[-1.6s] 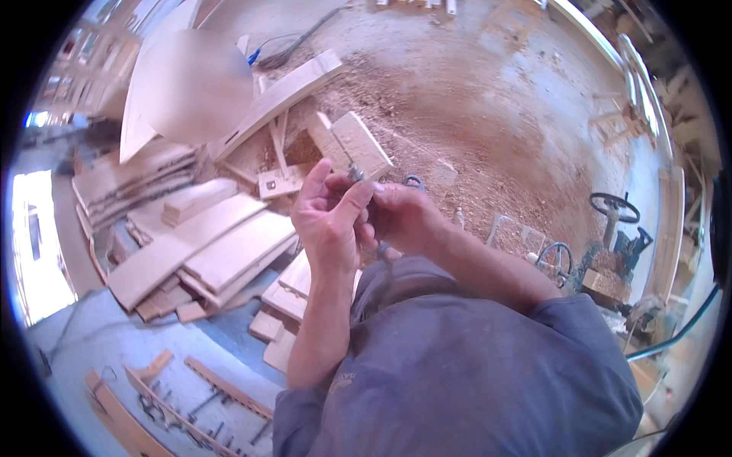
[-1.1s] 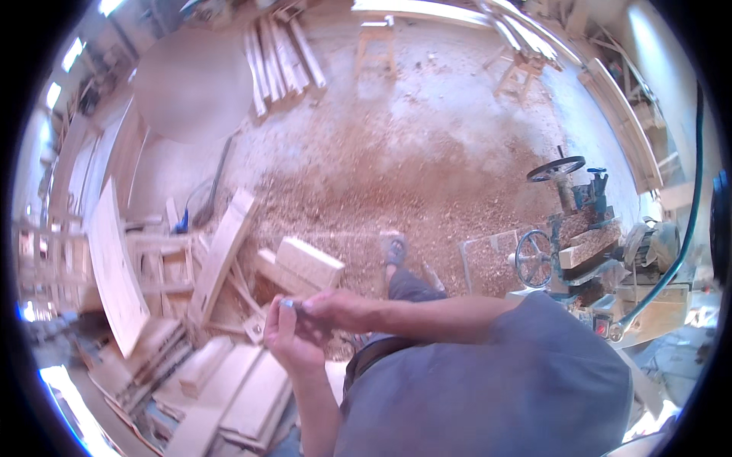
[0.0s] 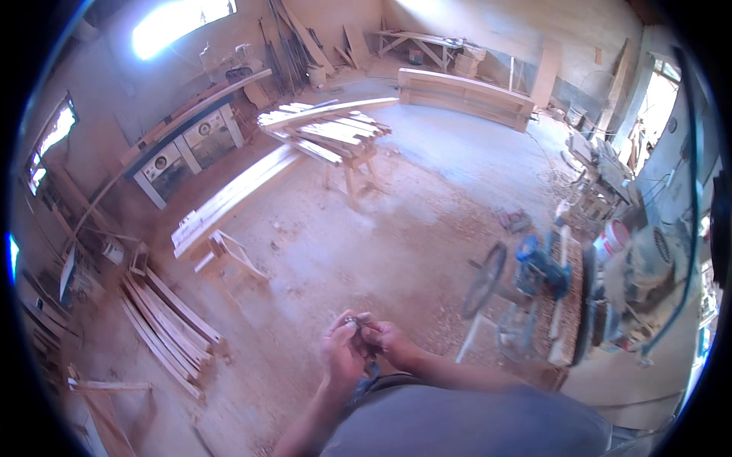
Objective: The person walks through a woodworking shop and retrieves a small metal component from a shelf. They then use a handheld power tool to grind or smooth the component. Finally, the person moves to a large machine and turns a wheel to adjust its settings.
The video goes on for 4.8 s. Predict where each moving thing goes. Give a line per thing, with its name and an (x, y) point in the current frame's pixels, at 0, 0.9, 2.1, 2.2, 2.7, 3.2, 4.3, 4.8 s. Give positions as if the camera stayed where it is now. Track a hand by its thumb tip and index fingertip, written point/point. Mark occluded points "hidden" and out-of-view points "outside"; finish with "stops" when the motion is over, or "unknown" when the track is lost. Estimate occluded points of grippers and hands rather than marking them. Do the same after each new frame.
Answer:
small metal router bit: (353, 322) (414, 141) (444, 69) (437, 61) (401, 55) (366, 46) (348, 30) (368, 30)
left hand: (350, 327)/(354, 317) (411, 134)/(415, 134) (443, 68)/(444, 70) (438, 60)/(439, 62) (402, 54)/(399, 56) (367, 45)/(365, 46) (349, 30)/(349, 30) (368, 30)/(369, 30)
right hand: (364, 328)/(359, 340) (416, 149)/(412, 153) (512, 149)/(513, 151) (513, 126)/(514, 129) (455, 90)/(454, 93) (439, 96)/(440, 98) (385, 74)/(385, 76) (390, 46)/(391, 48)

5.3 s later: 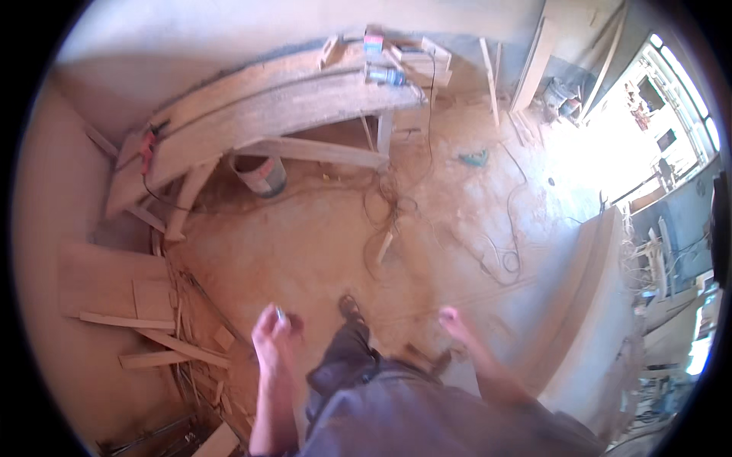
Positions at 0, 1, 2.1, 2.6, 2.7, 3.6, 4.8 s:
small metal router bit: (281, 315) (298, 83) (292, 51) (289, 53) (290, 54) (298, 50) (308, 46)
blue handheld trim router with clear base: (385, 75) (379, 82) (310, 57) (305, 60) (305, 60) (314, 64) (320, 58)
left hand: (288, 326)/(285, 315) (301, 83)/(296, 82) (293, 52)/(295, 50) (290, 53)/(293, 52) (290, 54)/(292, 53) (295, 52)/(296, 49) (303, 47)/(308, 47)
right hand: (440, 318)/(438, 312) (393, 90)/(386, 80) (307, 72)/(320, 66) (301, 75)/(314, 72) (302, 76)/(314, 72) (310, 76)/(322, 78) (316, 69)/(327, 71)

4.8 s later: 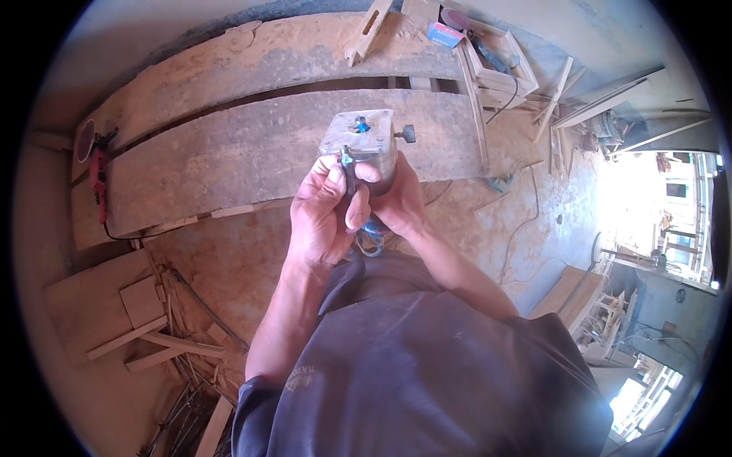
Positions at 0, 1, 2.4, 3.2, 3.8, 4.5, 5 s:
small metal router bit: (348, 162) (330, 146) (335, 142) (321, 153) (327, 144) (342, 128) (348, 119)
blue handheld trim router with clear base: (366, 158) (356, 149) (358, 144) (348, 150) (353, 142) (362, 130) (366, 125)
left hand: (334, 165)/(347, 163) (325, 160)/(332, 153) (330, 156)/(346, 154) (318, 165)/(334, 163) (326, 155)/(340, 155) (341, 140)/(350, 139) (348, 131)/(356, 130)
right hand: (353, 184)/(371, 155) (356, 159)/(358, 148) (385, 140)/(364, 142) (348, 171)/(364, 153) (366, 148)/(364, 146) (394, 128)/(369, 133) (390, 130)/(374, 135)

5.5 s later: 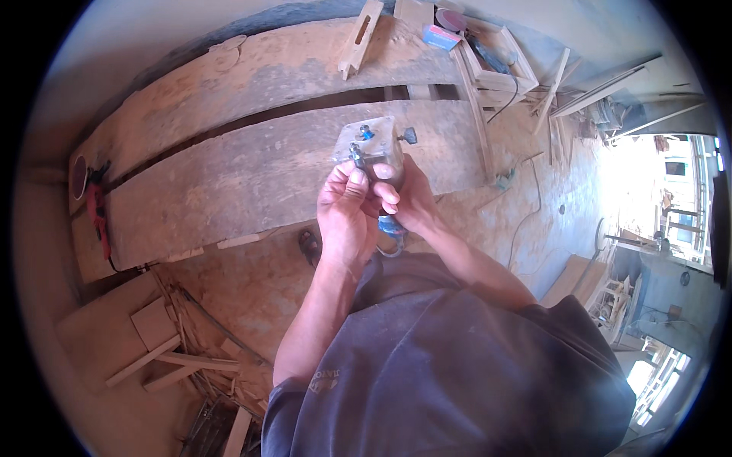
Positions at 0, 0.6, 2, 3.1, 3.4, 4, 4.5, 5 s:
small metal router bit: (357, 157) (364, 153) (322, 220) outside outside outside outside outside
blue handheld trim router with clear base: (375, 157) (381, 155) (401, 135) outside hidden hidden hidden hidden
left hand: (357, 168)/(366, 166) (363, 164)/(377, 162) (323, 229)/(333, 227) outside outside outside outside outside
right hand: (400, 157)/(382, 162) (406, 155)/(383, 157) (415, 146)/(415, 130) outside outside outside outside outside

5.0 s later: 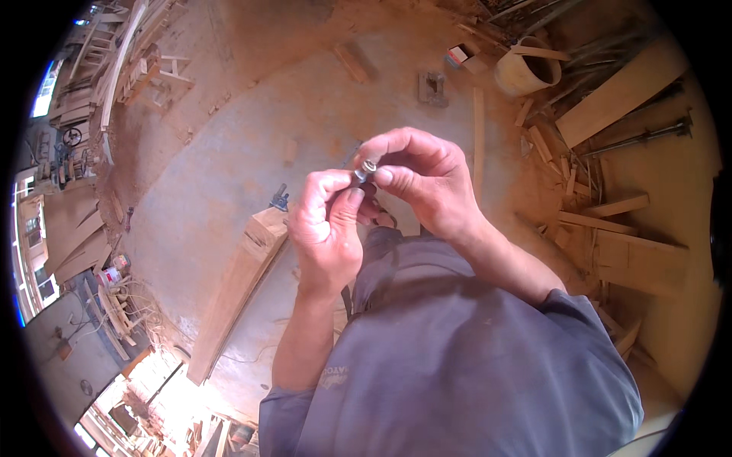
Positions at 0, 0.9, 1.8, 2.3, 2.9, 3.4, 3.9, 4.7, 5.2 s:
small metal router bit: (364, 173) outside outside outside (201, 8) (153, 40) (108, 133) (66, 203) (66, 198)
left hand: (355, 184)/(356, 182) outside/(406, 0) outside outside (195, 20)/(210, 3) (150, 47)/(163, 39) (109, 138)/(116, 129) (66, 204)/(68, 201) (66, 201)/(67, 199)
right hand: (377, 166)/(369, 157) outside outside outside (201, 5)/(197, 3) (153, 37)/(148, 38) (108, 131)/(102, 133) (66, 202)/(65, 204) (66, 198)/(67, 198)

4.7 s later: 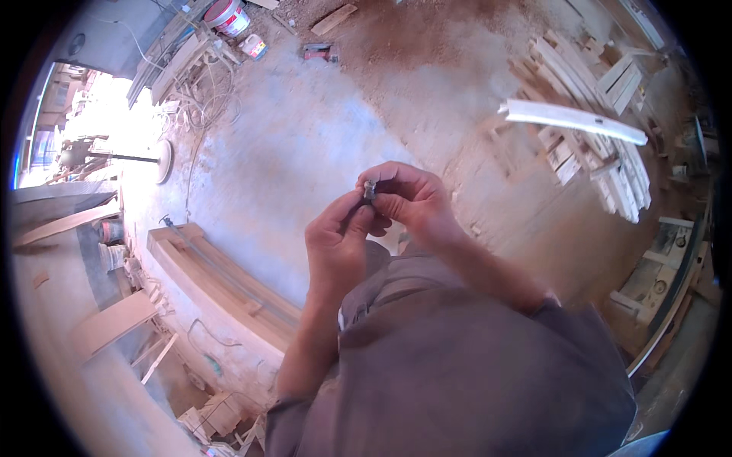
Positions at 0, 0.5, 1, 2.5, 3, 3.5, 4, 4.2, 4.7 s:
small metal router bit: (368, 191) (359, 21) outside hidden outside hidden hidden hidden hidden
left hand: (369, 208)/(374, 192) (352, 27)/(358, 30) outside outside outside outside outside stops
right hand: (376, 200)/(367, 186) (360, 24)/(359, 22) outside outside outside unknown

